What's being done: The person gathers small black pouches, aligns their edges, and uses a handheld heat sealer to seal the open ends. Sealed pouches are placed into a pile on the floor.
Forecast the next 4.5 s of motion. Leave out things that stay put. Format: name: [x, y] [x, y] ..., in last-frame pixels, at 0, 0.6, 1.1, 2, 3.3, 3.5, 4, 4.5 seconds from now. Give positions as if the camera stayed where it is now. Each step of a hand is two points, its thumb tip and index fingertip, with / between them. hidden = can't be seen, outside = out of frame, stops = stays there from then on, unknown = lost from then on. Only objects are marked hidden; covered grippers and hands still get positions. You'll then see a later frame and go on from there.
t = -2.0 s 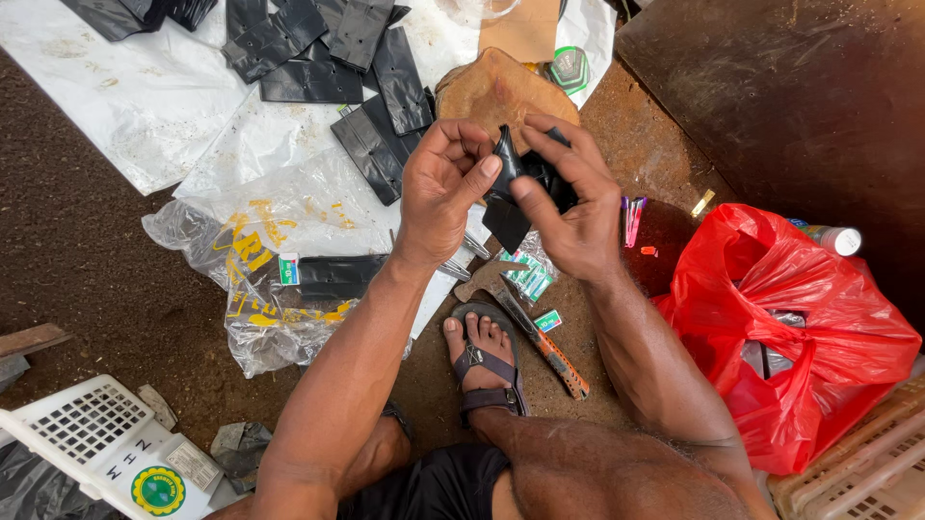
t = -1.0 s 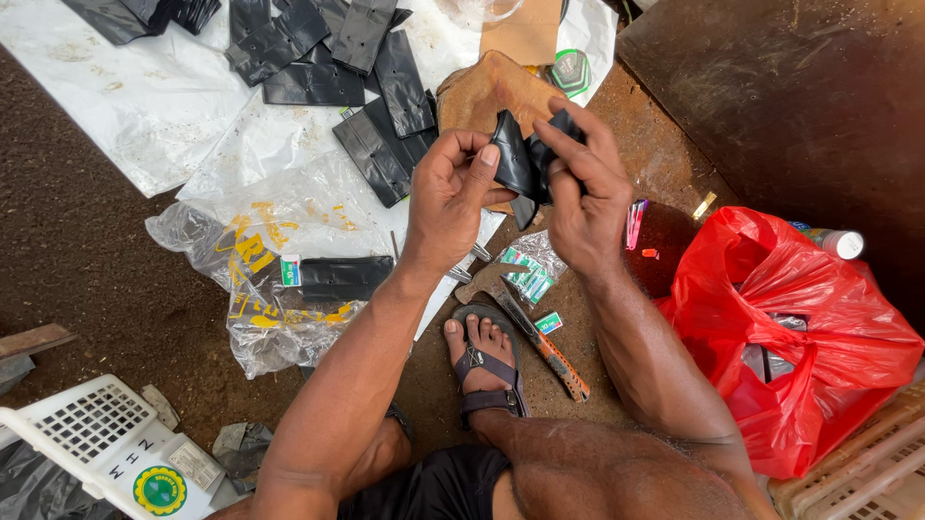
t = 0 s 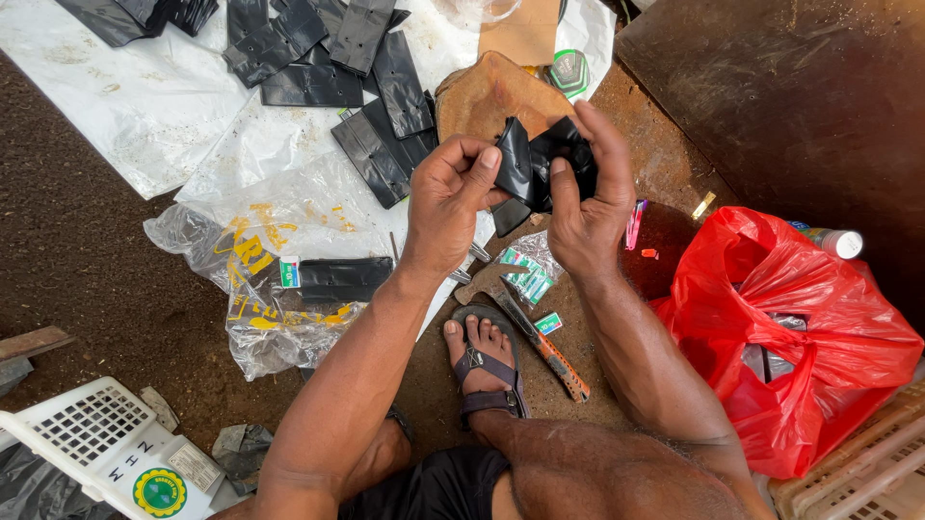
right hand: [561, 170]/[578, 127] [520, 181]/[527, 157] [554, 166]/[528, 140] [531, 171]/[535, 168] [545, 182]/[527, 144] [512, 185]/[522, 153] [527, 175]/[538, 169] [507, 190]/[519, 146]

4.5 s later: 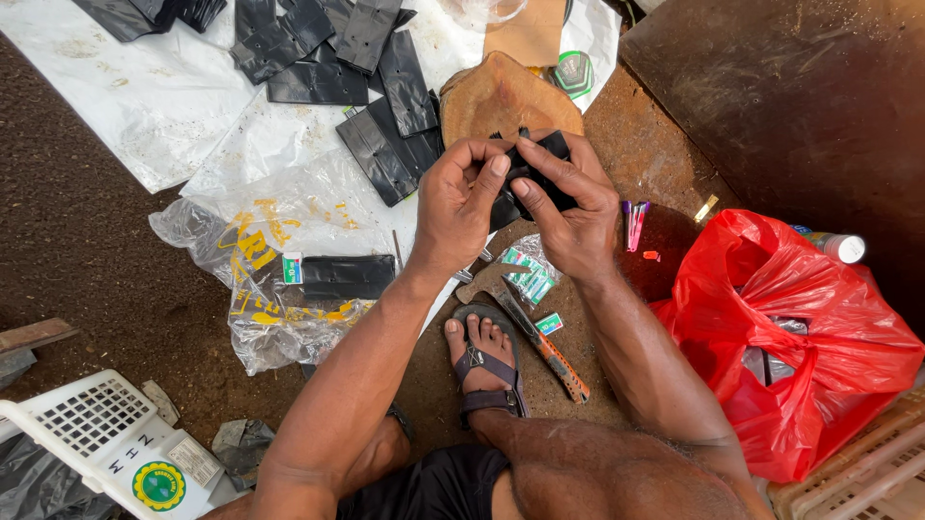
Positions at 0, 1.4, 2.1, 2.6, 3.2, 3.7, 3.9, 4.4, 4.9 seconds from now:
left hand: [500, 160]/[506, 163] [489, 152]/[496, 155] [491, 156]/[500, 156] [478, 148]/[498, 150] [491, 157]/[501, 163] [482, 150]/[500, 149] [487, 154]/[502, 150] [475, 146]/[494, 150] [490, 154]/[504, 145]
right hand: [510, 188]/[522, 143] [521, 161]/[533, 164] [503, 180]/[516, 156] [538, 157]/[546, 152] [514, 176]/[520, 164] [554, 165]/[531, 138] [504, 190]/[520, 146] [538, 159]/[544, 163] [506, 184]/[521, 148]

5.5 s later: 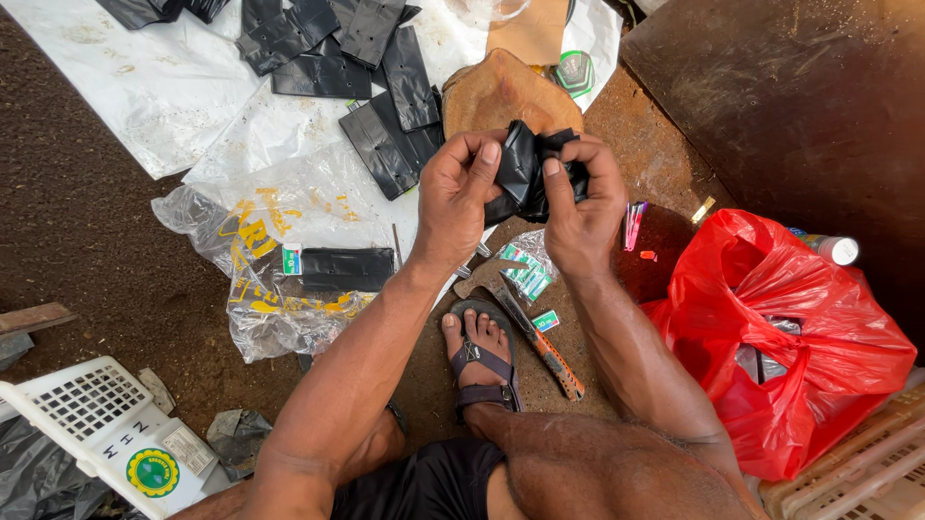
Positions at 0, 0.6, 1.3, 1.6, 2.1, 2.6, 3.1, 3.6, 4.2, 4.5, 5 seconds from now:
left hand: [491, 146]/[511, 144] [498, 153]/[510, 147] [500, 154]/[515, 148] [501, 159]/[513, 155] [487, 145]/[509, 143] [502, 161]/[513, 152] [497, 155]/[514, 149] [501, 159]/[513, 152] [490, 152]/[509, 148] [497, 158]/[510, 152] [500, 159]/[511, 156]
right hand: [549, 165]/[559, 151] [519, 177]/[526, 158] [513, 192]/[535, 147] [518, 182]/[528, 163] [544, 165]/[550, 159] [515, 183]/[528, 157] [543, 170]/[551, 167] [511, 194]/[530, 154] [545, 171]/[553, 165] [510, 196]/[531, 153] [527, 179]/[536, 178]

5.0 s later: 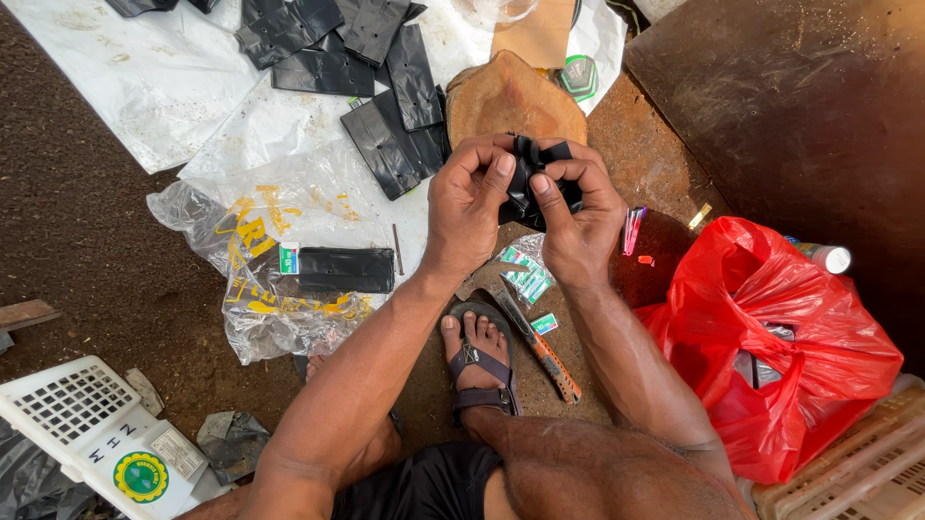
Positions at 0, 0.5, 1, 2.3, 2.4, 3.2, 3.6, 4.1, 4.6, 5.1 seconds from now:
left hand: [508, 159]/[518, 157] [505, 158]/[515, 151] [513, 166]/[522, 169] [519, 165]/[524, 166] [523, 167]/[529, 163] [521, 169]/[531, 166] [506, 160]/[517, 155] [520, 177]/[529, 166] [527, 176]/[529, 170] [503, 164]/[517, 159]
right hand: [534, 180]/[543, 179] [536, 188]/[542, 146] [531, 185]/[539, 174] [533, 185]/[541, 173] [541, 180]/[548, 172] [556, 174]/[556, 172] [575, 167]/[582, 157] [531, 182]/[547, 167] [532, 191]/[548, 175] [563, 170]/[570, 169]

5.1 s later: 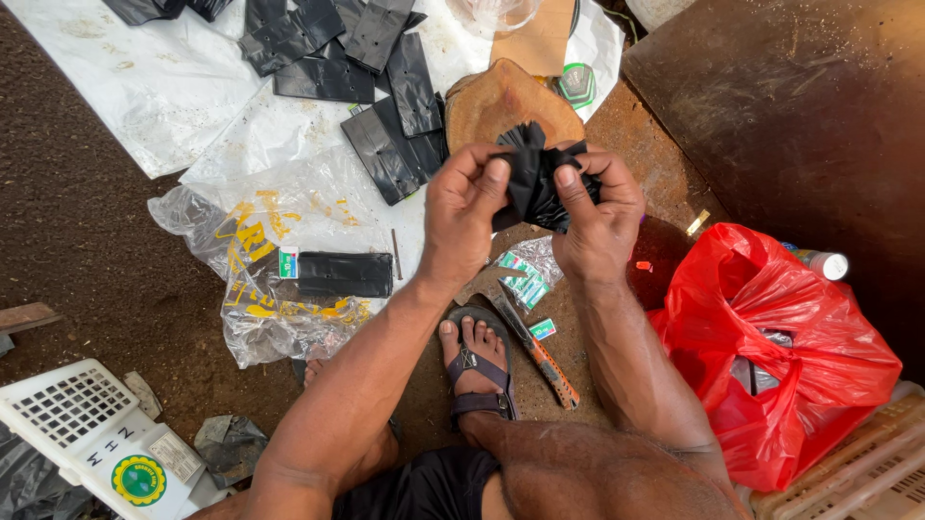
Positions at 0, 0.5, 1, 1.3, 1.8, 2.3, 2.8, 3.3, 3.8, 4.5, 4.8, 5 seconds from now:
bundle of small black plastic pouches: [538, 176] [556, 175] [581, 183] [593, 185] [584, 181] [578, 180] [574, 179] [585, 179] [623, 215] [638, 224] [635, 215] [623, 209]
left hand: [500, 166]/[515, 161] [539, 186]/[544, 184] [560, 181]/[573, 170] [551, 170]/[566, 164] [566, 186]/[573, 182] [557, 174]/[570, 164] [559, 174]/[567, 162] [557, 179]/[564, 165] [601, 212]/[603, 200] [610, 196]/[612, 204] [605, 201]/[613, 193] [603, 208]/[607, 200]
right hand: [560, 171]/[567, 171] [542, 191]/[564, 179] [592, 187]/[600, 189] [617, 194]/[637, 179] [580, 198]/[592, 188] [590, 185]/[597, 191] [587, 188]/[596, 194] [561, 202]/[589, 173] [621, 223]/[623, 218] [670, 222]/[685, 222] [608, 227]/[639, 205] [608, 216]/[624, 210]

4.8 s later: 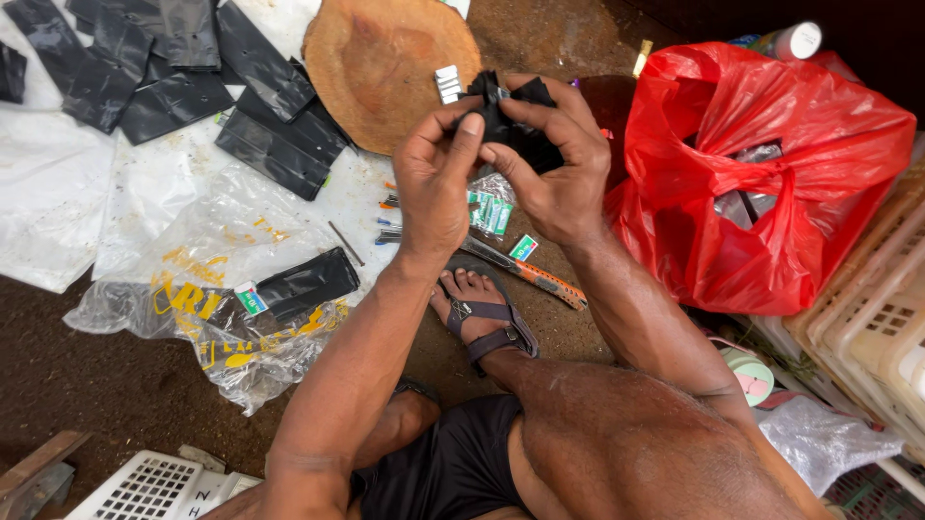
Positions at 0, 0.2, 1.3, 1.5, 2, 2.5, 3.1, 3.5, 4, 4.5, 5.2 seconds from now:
bundle of small black plastic pouches: [510, 124] [496, 123] [465, 136] [456, 139] [455, 135] [456, 149] [459, 151] [443, 148] [431, 156] [405, 136] [427, 181]
left hand: [473, 123]/[480, 109] [476, 131]/[479, 119] [414, 125]/[432, 120] [421, 127]/[435, 120] [429, 143]/[441, 125] [421, 153]/[406, 123] [426, 143]/[430, 122] [409, 144]/[412, 135] [426, 135]/[427, 146] [413, 131]/[426, 150] [414, 154]/[421, 149]
right hand: [487, 151]/[506, 114] [484, 139]/[495, 125] [494, 110]/[499, 118] [489, 118]/[477, 105] [450, 151]/[457, 137] [487, 130]/[484, 124] [479, 137]/[478, 113] [434, 157]/[435, 130] [427, 159]/[428, 153] [416, 159]/[418, 155] [436, 146]/[441, 146]

